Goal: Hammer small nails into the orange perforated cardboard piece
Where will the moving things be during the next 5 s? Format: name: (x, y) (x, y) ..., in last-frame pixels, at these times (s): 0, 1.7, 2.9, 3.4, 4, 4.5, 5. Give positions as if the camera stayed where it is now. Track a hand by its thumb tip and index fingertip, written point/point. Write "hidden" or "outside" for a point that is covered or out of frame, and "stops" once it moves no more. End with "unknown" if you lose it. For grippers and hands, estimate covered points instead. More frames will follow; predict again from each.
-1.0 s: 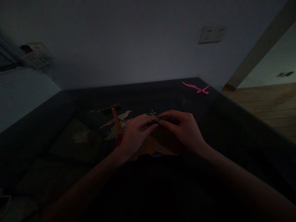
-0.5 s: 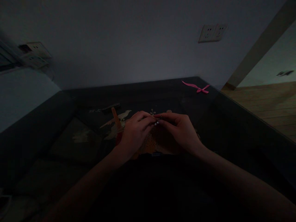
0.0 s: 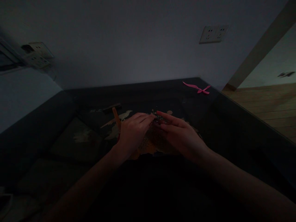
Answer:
bunch of small nails: (155, 118) (139, 115) hidden hidden hidden hidden hidden
left hand: (151, 121)/(154, 118) (138, 116)/(142, 113) (80, 142)/(83, 141) (77, 144)/(84, 142) (82, 145)/(86, 142) (84, 143)/(88, 139) (79, 144)/(82, 142)
right hand: (160, 125)/(156, 112) (165, 131)/(157, 109) (174, 122)/(165, 119) unknown

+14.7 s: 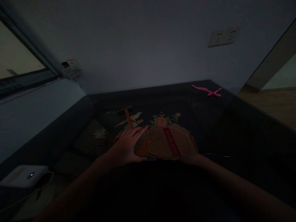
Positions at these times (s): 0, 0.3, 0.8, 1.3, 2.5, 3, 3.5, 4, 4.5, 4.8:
orange perforated cardboard piece: (154, 142) (116, 117) (109, 114) (108, 113) (100, 115) stops
blue plastic box with white label: (151, 159) (117, 132) (111, 129) (108, 126) (106, 125) stops
left hand: (145, 158)/(147, 126) (114, 131)/(109, 110) (107, 126)/(103, 109) (106, 124)/(101, 105) (167, 185)/(165, 178) (167, 178)/(164, 179) (164, 177)/(160, 181) (162, 179)/(154, 177) (166, 180)/(168, 180) (166, 179)/(165, 181)

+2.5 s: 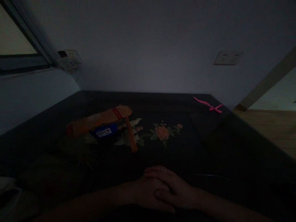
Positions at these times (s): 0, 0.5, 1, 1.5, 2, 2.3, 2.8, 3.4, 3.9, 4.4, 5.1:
left hand: (173, 218)/(169, 205) (173, 207)/(169, 207) (169, 206)/(164, 210) (166, 208)/(158, 206) (172, 211)/(172, 209) (172, 209)/(169, 210) (172, 210)/(171, 211) stops

